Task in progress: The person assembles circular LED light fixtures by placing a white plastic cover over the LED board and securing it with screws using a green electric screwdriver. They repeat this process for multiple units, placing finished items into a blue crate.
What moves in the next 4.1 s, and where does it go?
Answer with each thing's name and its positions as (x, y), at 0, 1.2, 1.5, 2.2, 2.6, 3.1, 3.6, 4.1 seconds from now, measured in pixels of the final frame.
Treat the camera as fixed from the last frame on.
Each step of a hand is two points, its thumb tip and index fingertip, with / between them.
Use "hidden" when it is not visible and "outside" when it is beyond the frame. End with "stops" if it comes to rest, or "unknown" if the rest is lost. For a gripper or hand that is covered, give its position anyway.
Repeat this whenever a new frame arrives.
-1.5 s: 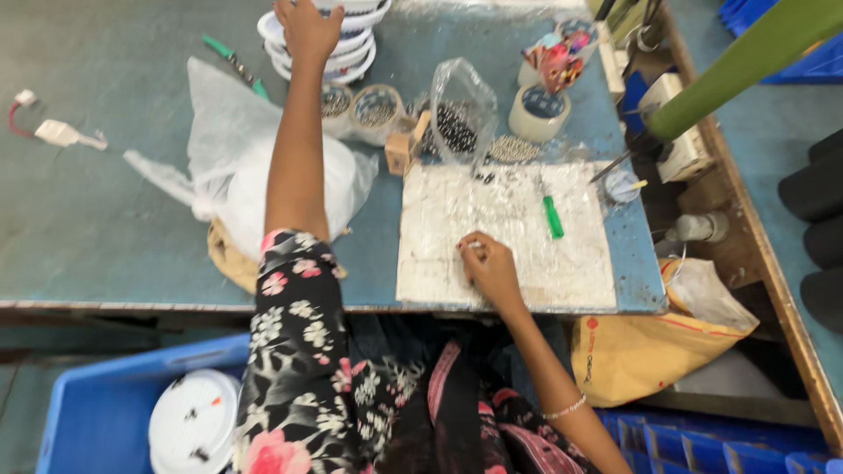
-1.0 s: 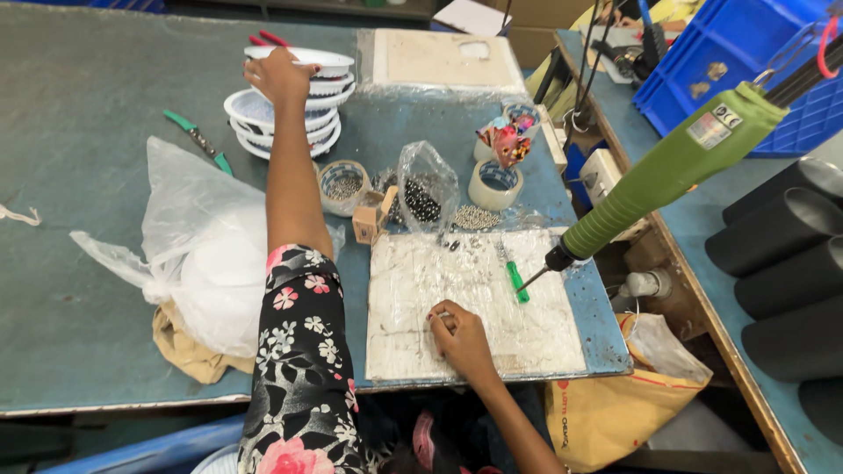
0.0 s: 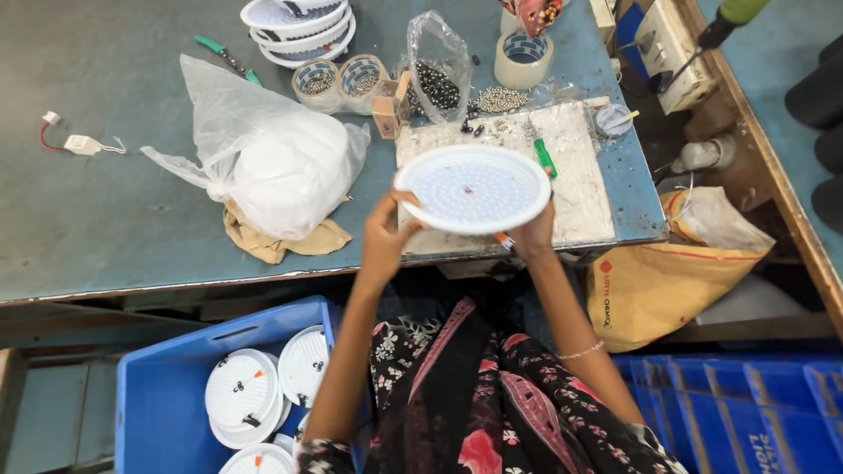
round white LED light housing: (472, 190) (469, 228) (468, 225) (469, 224) (473, 225) (473, 218) (473, 218) (472, 226)
white plastic disc cover: hidden hidden (283, 188) (242, 191) (146, 171) (505, 282) (515, 288) (560, 298)
left hand: (427, 223)/(418, 204) (273, 204)/(271, 191) (256, 174)/(234, 170) (181, 195)/(190, 180) (84, 214)/(94, 193) (471, 303)/(458, 291) (486, 302)/(486, 289) (428, 208)/(409, 207)
right hand: (547, 179)/(510, 165) (522, 210)/(525, 208) (521, 207)/(524, 204) (519, 208)/(522, 202) (524, 207)/(528, 201) (558, 271)/(549, 247) (567, 300)/(565, 280) (628, 324)/(625, 319)

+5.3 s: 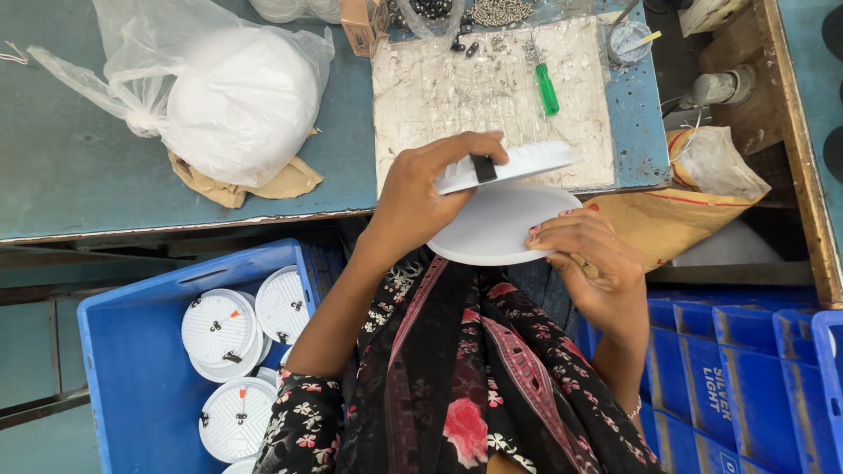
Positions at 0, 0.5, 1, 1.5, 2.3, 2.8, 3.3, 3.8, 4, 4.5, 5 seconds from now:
round white LED light housing: (501, 166) (516, 173) (522, 167) (527, 165) (525, 158) (526, 164) (522, 162) (487, 152) (477, 153) (492, 157) (487, 201)
white plastic disc cover: (503, 224) (507, 224) (526, 193) (530, 181) (528, 176) (527, 181) (524, 177) (492, 161) (477, 154) (497, 172) hidden
left hand: (482, 184)/(499, 155) (533, 208)/(534, 164) (528, 199)/(534, 151) (529, 199)/(542, 149) (529, 200)/(530, 140) (528, 216)/(534, 147) (526, 216)/(531, 146) (468, 147)/(463, 103) (428, 130)/(424, 95) (480, 182)/(467, 140) (501, 224)/(487, 169)
right hand: (547, 256)/(541, 245) (549, 247)/(544, 235) (546, 199)/(549, 184) (542, 184)/(562, 179) (540, 186)/(566, 177) (545, 184)/(567, 177) (541, 182)/(559, 175) (538, 180)/(554, 149) (531, 198)/(524, 178) (548, 191)/(568, 147) (514, 188)/(513, 179)

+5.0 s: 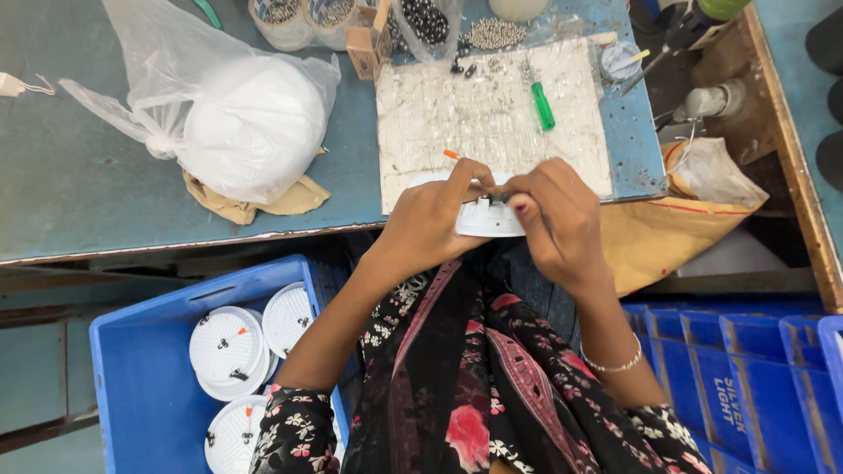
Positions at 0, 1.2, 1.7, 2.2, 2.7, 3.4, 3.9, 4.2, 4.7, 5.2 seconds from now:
round white LED light housing: (485, 208) (484, 207) (489, 197) (481, 200) (484, 200) (481, 194) (484, 190) stops
left hand: (499, 230)/(484, 177) (490, 230)/(494, 180) (482, 225)/(484, 181) (478, 227)/(486, 191) (480, 228)/(486, 194) (484, 224)/(487, 195) (489, 215)/(491, 186) (497, 208)/(495, 178) (520, 204)/(514, 165) (522, 204)/(523, 160)
right hand: (510, 195)/(509, 186) (506, 164)/(512, 183) (431, 460)/(403, 417) (509, 442)/(493, 350) (650, 453)/(574, 392) (530, 89)/(533, 86) (528, 88)/(529, 83) (539, 187)/(531, 175) (528, 200)/(520, 189) (530, 193)/(530, 186)

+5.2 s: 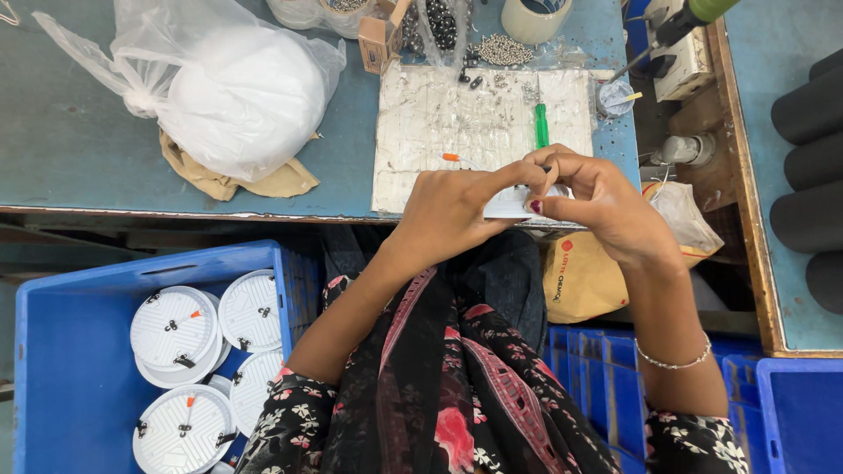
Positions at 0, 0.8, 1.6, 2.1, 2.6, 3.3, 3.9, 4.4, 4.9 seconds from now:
round white LED light housing: (501, 200) (497, 198) (480, 196) (482, 198) (481, 199) (481, 199) (485, 191) (483, 165) (483, 158)
green electric screwdriver: (698, 13) (698, 13) (769, 205) (748, 210) (733, 212) (701, 220) (688, 267) (806, 58) outside
small metal screw: (526, 205) (518, 206) (504, 206) (509, 208) (510, 209) (512, 209) hidden hidden hidden
left hand: (527, 218)/(539, 176) (521, 217)/(526, 183) (505, 215)/(513, 184) (507, 217)/(516, 188) (506, 220)/(516, 187) (512, 218)/(523, 185) (516, 209)/(514, 175) (468, 165)/(453, 118) (423, 155)/(413, 126)
right hand: (537, 209)/(538, 202) (692, 93)/(734, 73) outside/(841, 190) outside outside outside/(800, 209) outside/(810, 153) outside/(794, 17) (542, 185)/(549, 154)

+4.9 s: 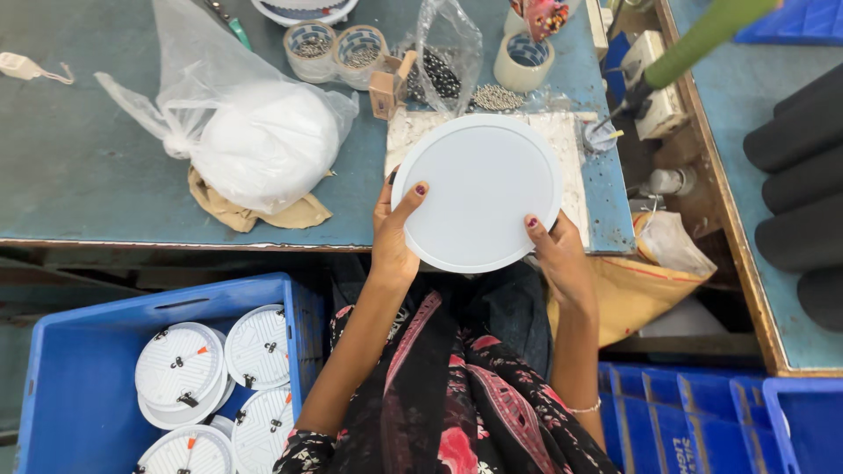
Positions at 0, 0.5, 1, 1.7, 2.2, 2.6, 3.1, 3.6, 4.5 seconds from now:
round white LED light housing: (476, 192) (475, 215) (467, 226) (449, 231) (453, 223) (450, 219) (443, 221) (448, 224) (450, 225)
small metal screw: hidden hidden hidden hidden hidden (512, 154) (458, 229) (467, 232) (473, 238)
left hand: (421, 189)/(412, 165) (465, 231)/(466, 170) (467, 249)/(484, 177) (446, 253)/(448, 227) (453, 243)/(455, 216) (454, 235)/(453, 211) (463, 234)/(459, 205) (468, 232)/(468, 206) (465, 235)/(477, 213)
right hand: (531, 216)/(536, 189) (511, 239)/(494, 203) (478, 268)/(481, 223) (473, 191)/(473, 215) (517, 143)/(524, 143) (521, 161)/(517, 156) (473, 237)/(464, 229) (475, 235)/(475, 232) (577, 123)/(586, 115)

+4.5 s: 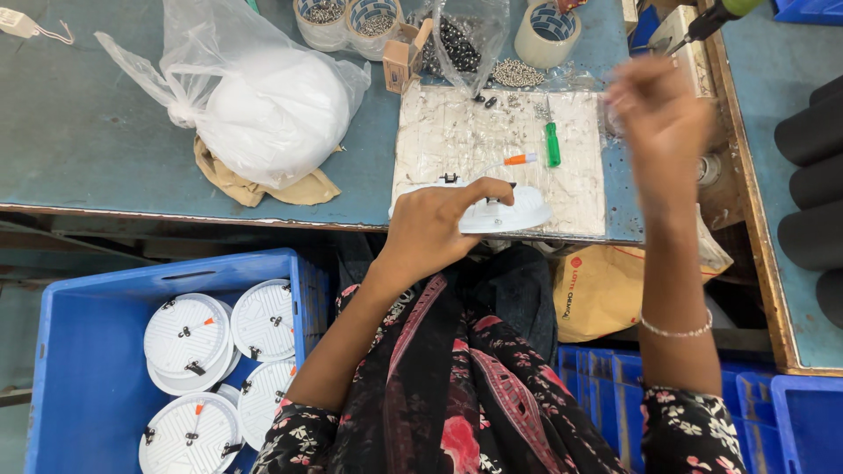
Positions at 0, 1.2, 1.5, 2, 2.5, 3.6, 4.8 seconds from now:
green electric screwdriver: (724, 13) (734, 237) (722, 231) (727, 225) (722, 225) (724, 223) (727, 221)
right hand: (618, 100)/(628, 91) (829, 252)/(803, 241) outside/(779, 231) outside/(822, 172) outside/(814, 177) outside/(778, 225) outside/(767, 179)

